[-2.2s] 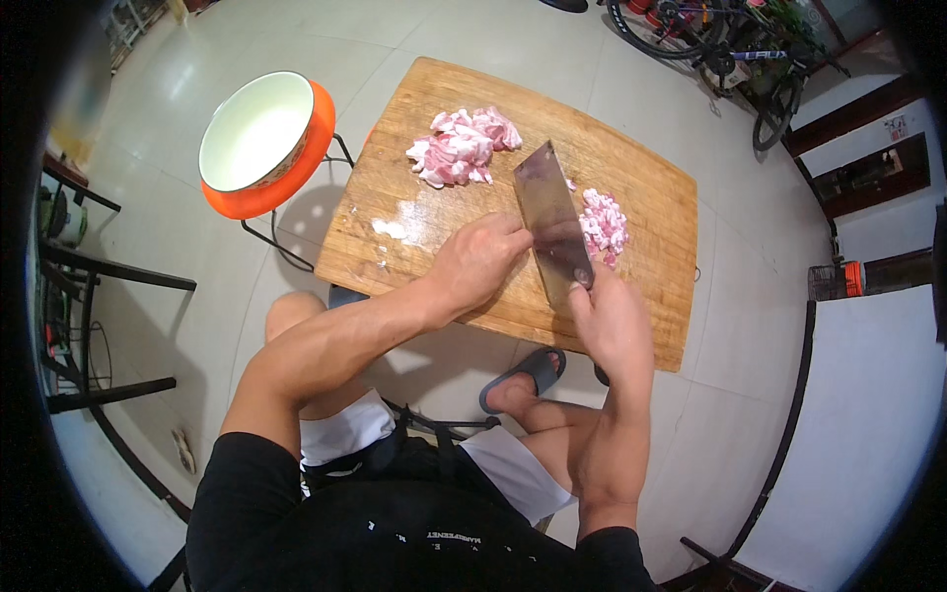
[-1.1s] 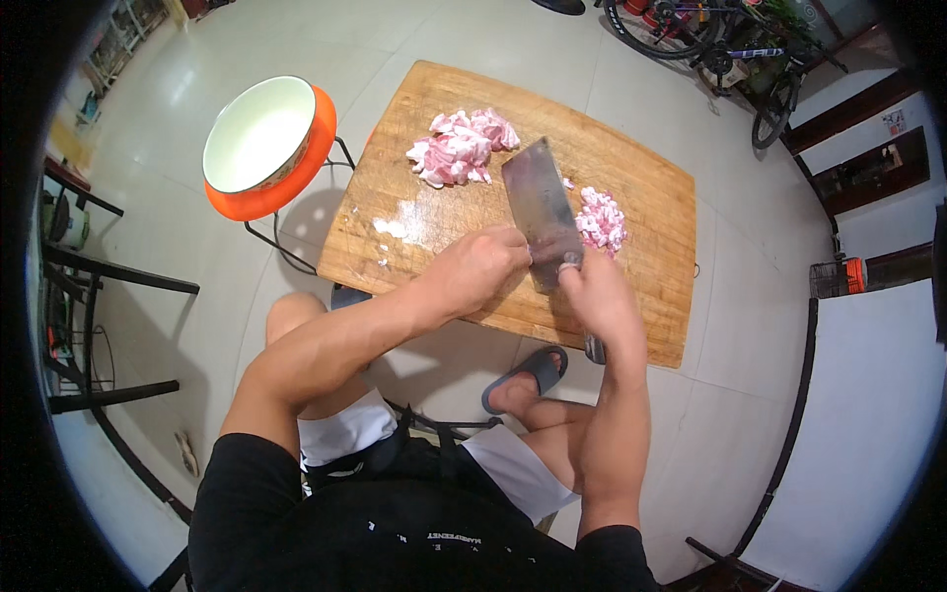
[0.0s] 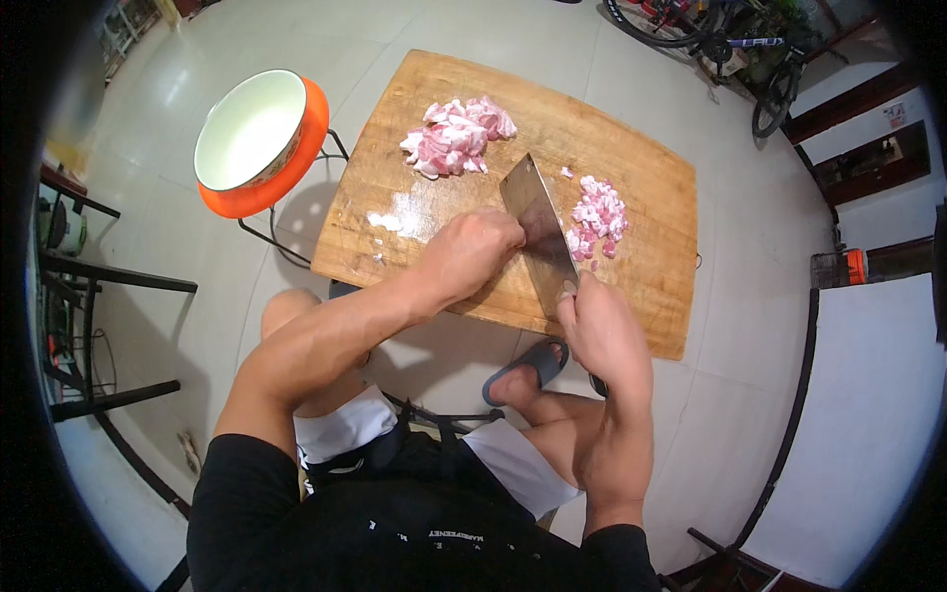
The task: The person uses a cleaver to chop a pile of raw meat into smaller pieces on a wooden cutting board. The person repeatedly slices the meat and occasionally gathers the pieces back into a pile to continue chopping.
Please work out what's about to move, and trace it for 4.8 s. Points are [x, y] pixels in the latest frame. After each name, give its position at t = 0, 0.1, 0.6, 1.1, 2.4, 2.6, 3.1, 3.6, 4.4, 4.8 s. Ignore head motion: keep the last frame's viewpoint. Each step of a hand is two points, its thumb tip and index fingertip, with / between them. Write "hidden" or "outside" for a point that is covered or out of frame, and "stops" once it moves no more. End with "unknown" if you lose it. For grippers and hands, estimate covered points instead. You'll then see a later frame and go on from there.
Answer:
steel meat cleaver: [539, 232] [537, 220] [573, 196] [536, 226] [570, 229] [564, 234] [575, 209] [611, 199] [614, 203] [598, 198]
small pink strip of raw meat: [521, 244] [523, 247] [517, 249] [515, 248] [531, 227] [531, 228] hidden hidden hidden hidden
left hand: [510, 252]/[509, 247] [512, 251]/[512, 246] [511, 247]/[507, 242] [507, 253]/[504, 246] [524, 231]/[521, 223] [524, 231]/[519, 223] [528, 245]/[525, 238] [533, 206]/[541, 193] [469, 154]/[461, 141] [498, 130]/[514, 115]
right hand: [567, 296]/[578, 304] [563, 284]/[573, 292] [586, 249]/[582, 261] [564, 285]/[572, 292] [599, 278]/[607, 289] [594, 286]/[603, 297] [598, 254]/[598, 258] [622, 247]/[617, 253] [622, 251]/[619, 254] [602, 257]/[601, 252]

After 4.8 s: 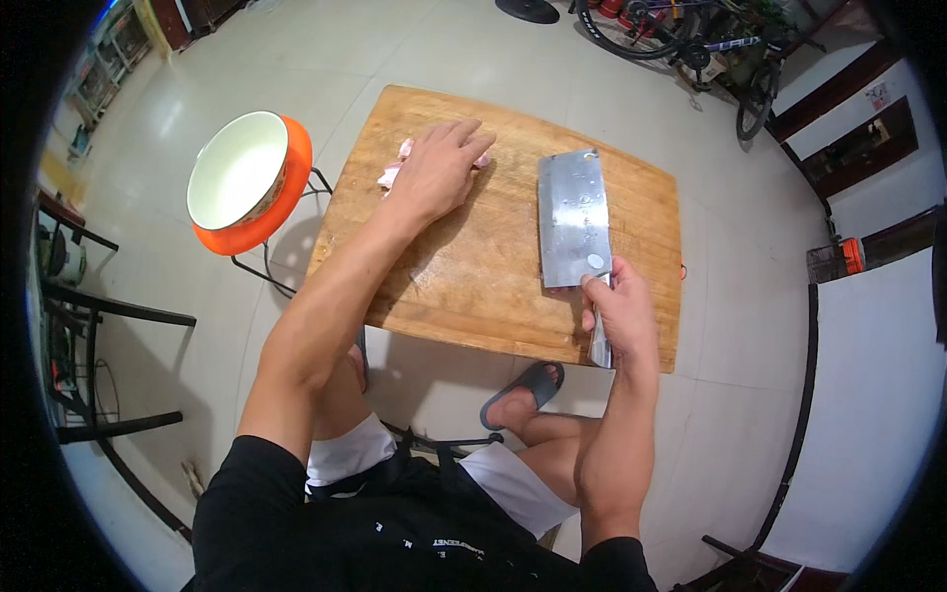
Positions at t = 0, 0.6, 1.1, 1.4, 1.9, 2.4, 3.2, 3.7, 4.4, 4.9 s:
steel meat cleaver: [574, 218] [565, 219] [559, 219] [557, 219] [550, 223] [529, 250] [530, 249] [526, 248] [537, 202] [516, 254]
fatty slice of raw meat: hidden [491, 188] [501, 229] [503, 261] [503, 248] [507, 252] [516, 256] [511, 264] [508, 259] [508, 274]
left hand: [472, 159]/[487, 143] [480, 175]/[490, 159] [503, 234]/[498, 220] [505, 261]/[503, 248] [489, 256]/[489, 242] [491, 264]/[494, 258] [499, 265]/[500, 259] [492, 269]/[492, 265] [490, 278]/[497, 267] [493, 280]/[489, 277]
right hand: [582, 276]/[581, 271] [578, 276]/[575, 271] [572, 275]/[570, 274] [572, 275]/[569, 273] [574, 288]/[581, 286] [575, 310]/[586, 311] [570, 309]/[580, 311] [564, 312]/[574, 314] [559, 275]/[563, 267] [553, 320]/[567, 328]

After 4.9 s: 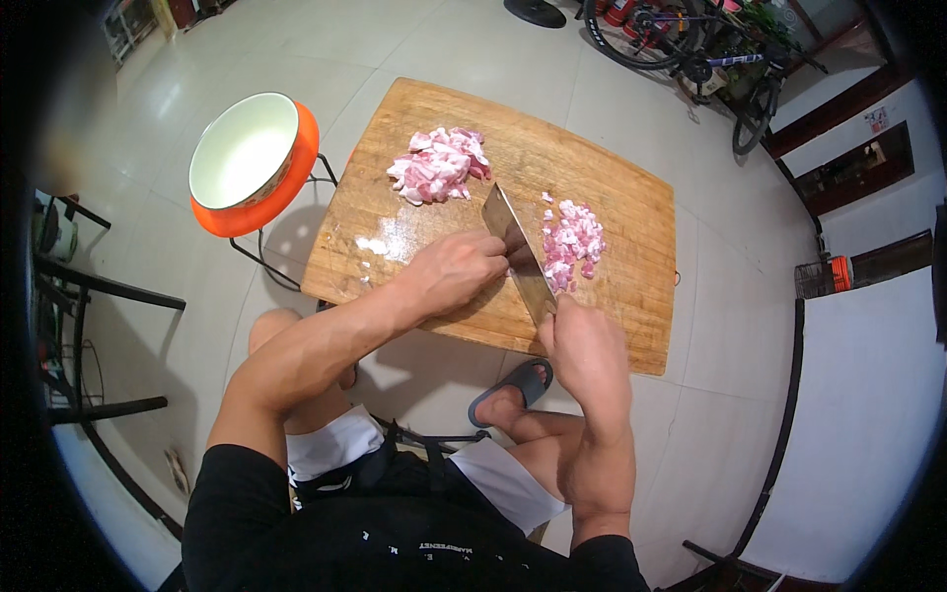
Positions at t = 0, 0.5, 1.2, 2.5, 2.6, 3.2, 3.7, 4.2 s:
steel meat cleaver: [519, 252] [517, 242] [569, 216] [589, 219] [587, 218] [549, 248] [527, 210] [559, 226]
fatty slice of raw meat: [509, 271] [506, 262] [517, 257] [526, 265] [527, 264] [524, 243] stops
left hand: [495, 275]/[490, 273] [491, 267]/[490, 265] [515, 253]/[529, 229] [515, 268]/[529, 255] [515, 267]/[525, 254] [513, 256]/[514, 251] stops
right hand: [552, 318]/[565, 326] [548, 305]/[563, 312] [580, 271]/[575, 273] [597, 269]/[594, 271] [596, 269]/[593, 272] [574, 306]/[583, 311] [557, 274]/[567, 278] [576, 277]/[574, 289]

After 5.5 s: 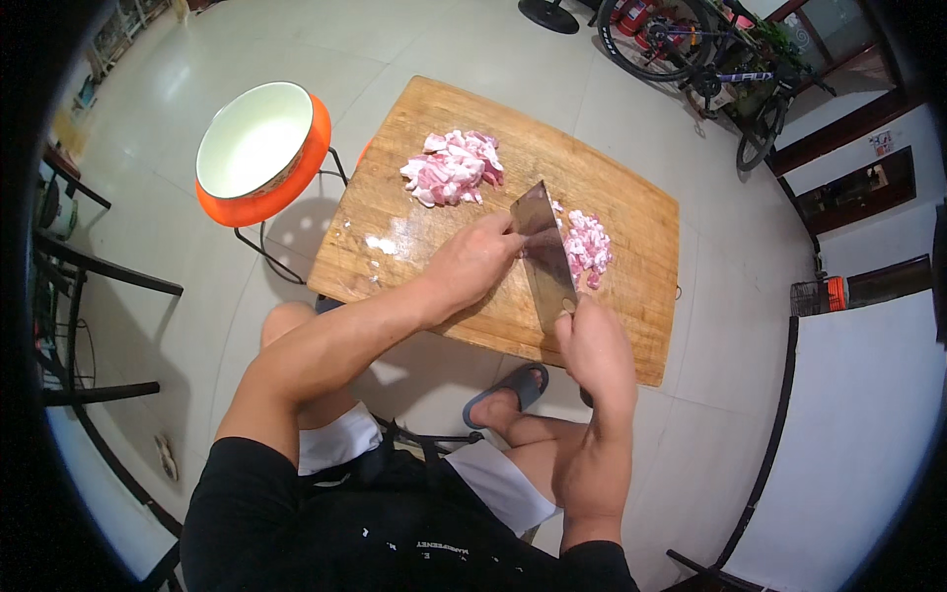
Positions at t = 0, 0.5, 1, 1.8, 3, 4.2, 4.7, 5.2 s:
steel meat cleaver: [543, 255] [565, 238] [530, 239] [533, 215] [539, 253] [548, 227] [561, 224] [534, 253]
fatty slice of raw meat: [521, 250] [519, 252] [517, 254] hidden [517, 275] hidden [511, 251] [512, 255]
left hand: [513, 259]/[516, 253] [513, 258]/[508, 251] [508, 260]/[504, 253] [513, 262]/[510, 253] [512, 279]/[509, 272] [514, 276]/[509, 271] [507, 256]/[505, 249] [506, 257]/[502, 252]
right hand: [570, 308]/[575, 313] [581, 294]/[579, 295] [551, 303]/[560, 308] [553, 275]/[563, 282] [563, 309]/[570, 308] [562, 274]/[558, 288] [580, 284]/[580, 285] [559, 309]/[567, 312]

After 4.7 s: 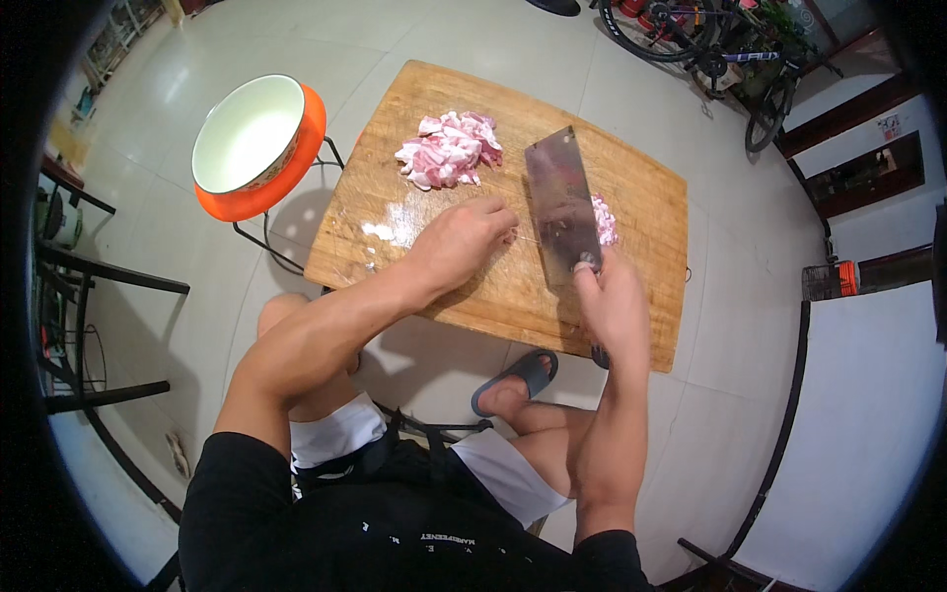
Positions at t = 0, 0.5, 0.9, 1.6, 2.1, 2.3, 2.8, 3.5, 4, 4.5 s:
steel meat cleaver: [562, 204] [534, 235] [531, 229] [535, 232] [534, 224] [534, 213] [549, 213] [535, 228] [528, 196] [527, 188]
right hand: [583, 266]/[584, 267] [562, 292]/[571, 295] [559, 290]/[570, 292] [560, 294]/[574, 301] [561, 280]/[571, 287] [556, 278]/[570, 287] [569, 264]/[566, 280] [561, 287]/[570, 290] [546, 262]/[555, 269] [547, 251]/[555, 259]

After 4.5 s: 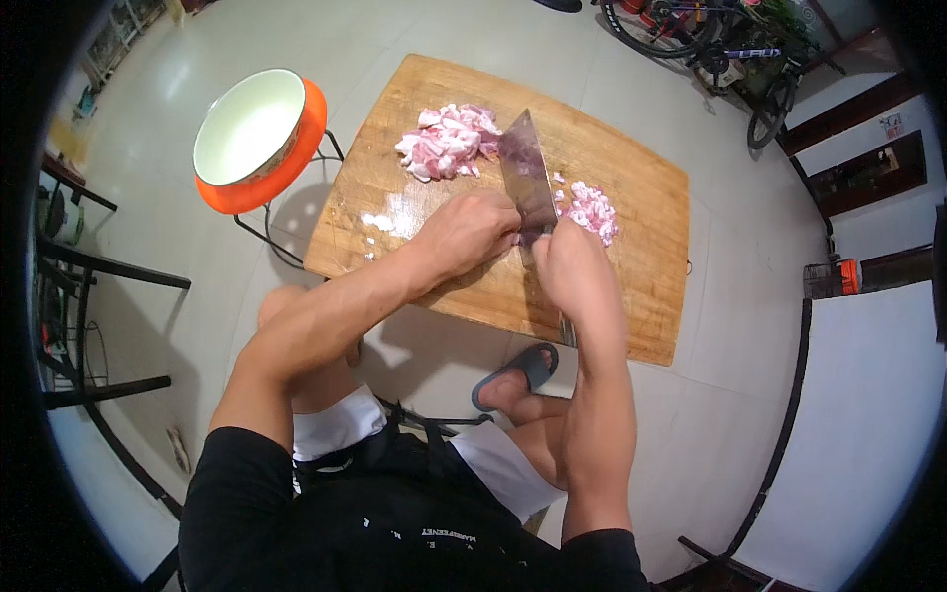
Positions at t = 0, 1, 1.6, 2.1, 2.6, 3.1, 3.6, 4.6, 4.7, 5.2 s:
steel meat cleaver: [527, 181] [574, 194] [537, 212] [570, 209] [527, 222] [575, 216] [558, 216] [543, 211] [546, 226] [550, 231]
pink and white chunk of raw meat: hidden hidden hidden hidden [494, 150] [530, 214] [531, 231] [520, 230] stops
left hand: [511, 239]/[504, 230] [519, 228]/[515, 220] [488, 196]/[500, 182] [509, 204]/[536, 183] [484, 148]/[493, 139] [517, 223]/[529, 197] [523, 250]/[529, 234] [513, 245]/[513, 234] stops
right hand: [547, 243]/[555, 252] [586, 241]/[582, 255] [554, 263]/[552, 271] [578, 258]/[572, 260] [549, 272]/[545, 281] [583, 265]/[576, 266] [580, 279]/[588, 280] [570, 272]/[580, 276] [572, 286]/[583, 290] [575, 294]/[584, 301]

